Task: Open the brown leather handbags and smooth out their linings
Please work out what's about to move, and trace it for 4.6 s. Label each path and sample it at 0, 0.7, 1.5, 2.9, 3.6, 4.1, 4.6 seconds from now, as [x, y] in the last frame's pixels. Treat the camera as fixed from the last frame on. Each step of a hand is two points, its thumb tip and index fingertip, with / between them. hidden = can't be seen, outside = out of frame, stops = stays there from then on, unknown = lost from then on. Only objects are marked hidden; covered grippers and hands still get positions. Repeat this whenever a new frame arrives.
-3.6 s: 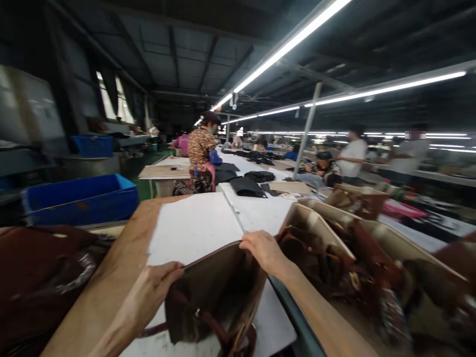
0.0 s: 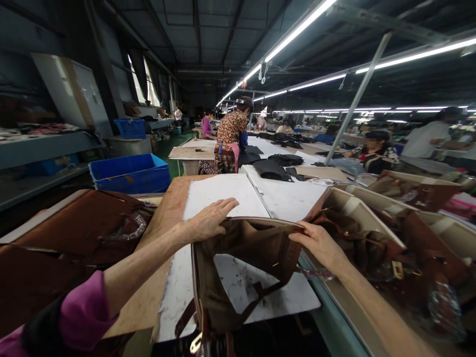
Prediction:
brown leather handbag with olive lining: [242, 270] [248, 256] [251, 246] [250, 263] [249, 261] [255, 262] [255, 263]
left hand: [221, 229]/[237, 204] [249, 231]/[250, 232] unknown
right hand: [288, 238]/[284, 236] [291, 242]/[290, 240] [291, 245]/[293, 244] [278, 233]/[279, 226] [283, 223]/[282, 229] [288, 225]/[287, 229] [288, 226]/[287, 230]

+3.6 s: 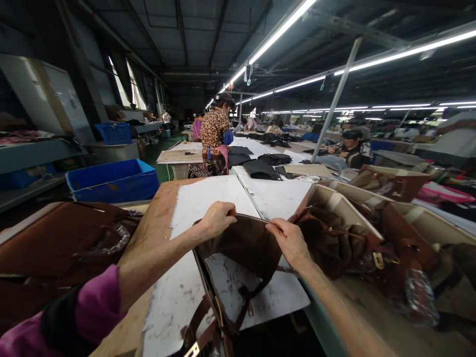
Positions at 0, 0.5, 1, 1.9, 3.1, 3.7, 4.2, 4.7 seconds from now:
brown leather handbag with olive lining: [237, 266] [243, 266] [243, 267] [240, 269] [237, 269] [242, 274] [250, 279] [245, 280]
left hand: [235, 219]/[234, 220] [237, 218]/[238, 219] [237, 217]/[237, 219] [239, 221]/[244, 221] [239, 221]/[244, 223] [241, 225]/[244, 227] [223, 228]/[226, 203] [217, 223]/[224, 221]
right hand: [269, 224]/[269, 229] [274, 225]/[274, 229] [274, 226]/[274, 230] [267, 227]/[269, 228] [252, 223]/[253, 228] [276, 236]/[283, 246] [283, 251]/[291, 262] [239, 222]/[239, 220]

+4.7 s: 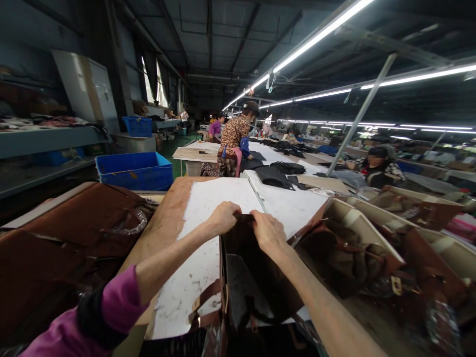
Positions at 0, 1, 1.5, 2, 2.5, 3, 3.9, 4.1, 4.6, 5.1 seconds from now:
brown leather handbag with olive lining: [257, 278] [264, 269] [259, 270] [257, 273] [255, 270] [255, 268] [252, 269] [252, 268] [251, 263] [257, 278]
left hand: [234, 220]/[241, 219] [246, 215]/[246, 209] [241, 236]/[240, 217] [237, 237]/[241, 232] [227, 237]/[228, 230] [230, 229]/[231, 227] [229, 229]/[232, 232] [235, 228]/[236, 230] [260, 219]/[258, 220] [248, 225]/[249, 230]
right hand: [255, 222]/[255, 220] [260, 215]/[262, 219] [289, 229]/[293, 236] [272, 230]/[261, 216] [262, 220]/[261, 225] [262, 217]/[264, 222] [260, 215]/[263, 218] [260, 214]/[263, 217] [267, 214]/[265, 215] [275, 236]/[278, 228]

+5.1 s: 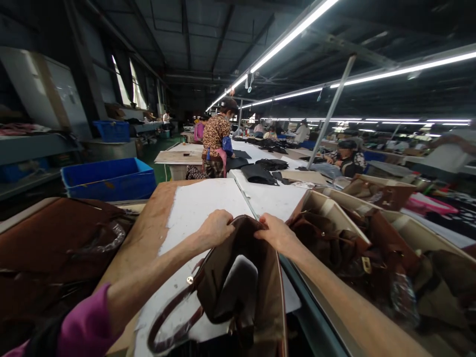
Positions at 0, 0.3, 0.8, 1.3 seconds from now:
left hand: [228, 227]/[230, 232] [228, 224]/[236, 221] [237, 220]/[240, 221] [242, 220]/[242, 223]
right hand: [255, 235]/[259, 226] [254, 231]/[257, 236] [256, 227]/[260, 234] [255, 225]/[257, 229]

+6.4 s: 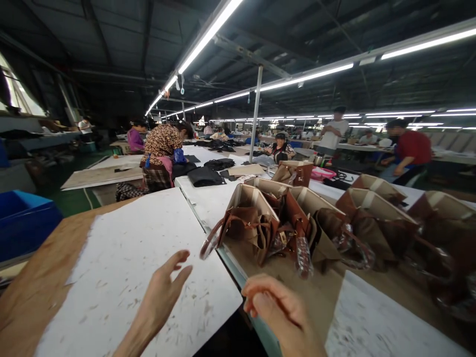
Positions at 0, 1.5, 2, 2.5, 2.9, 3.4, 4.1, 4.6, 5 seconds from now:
brown leather handbag with olive lining: [249, 220] [168, 306] [175, 308] [178, 296] [158, 307] [168, 299] stops
left hand: [192, 267]/[190, 256] outside [149, 273]/[136, 235] [138, 256]/[169, 244] [105, 283]/[140, 263] [137, 270]/[162, 243] [152, 251]/[149, 252] [147, 254]/[165, 234] [155, 249]/[163, 247]

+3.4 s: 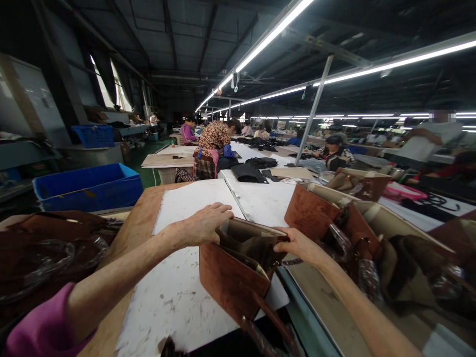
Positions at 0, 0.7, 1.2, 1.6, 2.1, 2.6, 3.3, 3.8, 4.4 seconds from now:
brown leather handbag with olive lining: [242, 268] [238, 268] [236, 270] [239, 269] [238, 269] [237, 267] [236, 269] [232, 272] [236, 268]
left hand: [217, 237]/[234, 222] [225, 226]/[223, 226] [222, 227]/[235, 215] [227, 225]/[231, 225] [227, 223]/[225, 224] [227, 220]/[226, 220] [225, 219]/[227, 216] [225, 220]/[230, 216] [228, 217]/[228, 224]
right hand: [277, 250]/[264, 236] [274, 240]/[267, 235] [275, 238]/[267, 232] [277, 239]/[272, 229] [275, 234]/[272, 235] [274, 230]/[273, 232] [263, 227]/[261, 230] [234, 219]/[234, 223] [259, 227]/[260, 232]

